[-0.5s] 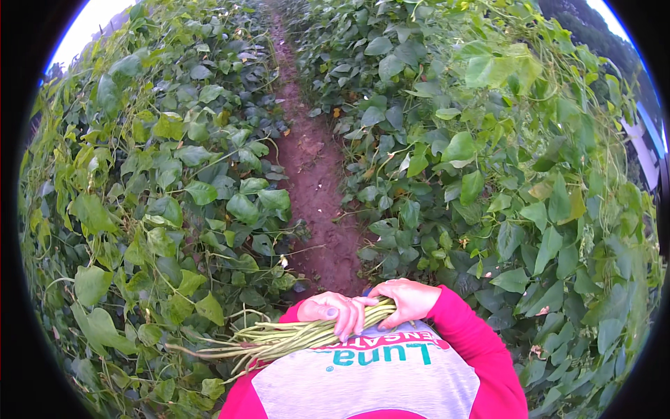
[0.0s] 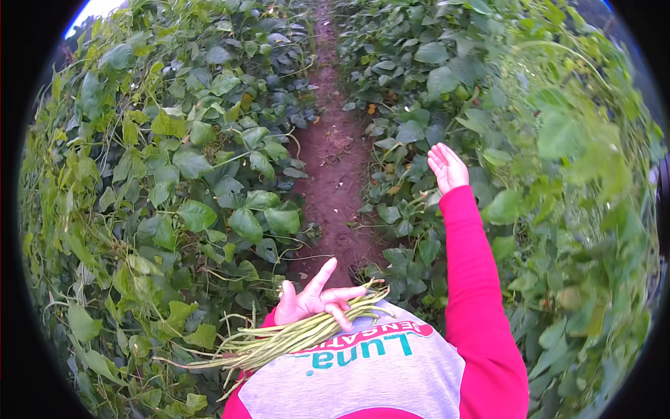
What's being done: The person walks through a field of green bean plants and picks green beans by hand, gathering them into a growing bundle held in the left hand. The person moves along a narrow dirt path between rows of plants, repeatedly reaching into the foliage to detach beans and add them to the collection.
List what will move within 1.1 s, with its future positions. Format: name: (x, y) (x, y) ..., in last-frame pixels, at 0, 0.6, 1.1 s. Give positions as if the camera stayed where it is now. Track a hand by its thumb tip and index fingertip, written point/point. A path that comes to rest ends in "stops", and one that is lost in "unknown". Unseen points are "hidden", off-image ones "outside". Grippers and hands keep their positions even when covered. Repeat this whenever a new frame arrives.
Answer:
bundle of long green beans: (293, 335) (314, 250) (326, 228)
left hand: (279, 278)/(334, 263) (312, 209)/(348, 193) (324, 196)/(354, 182)
right hand: (443, 150)/(437, 147) (413, 172)/(414, 169) (415, 183)/(422, 184)

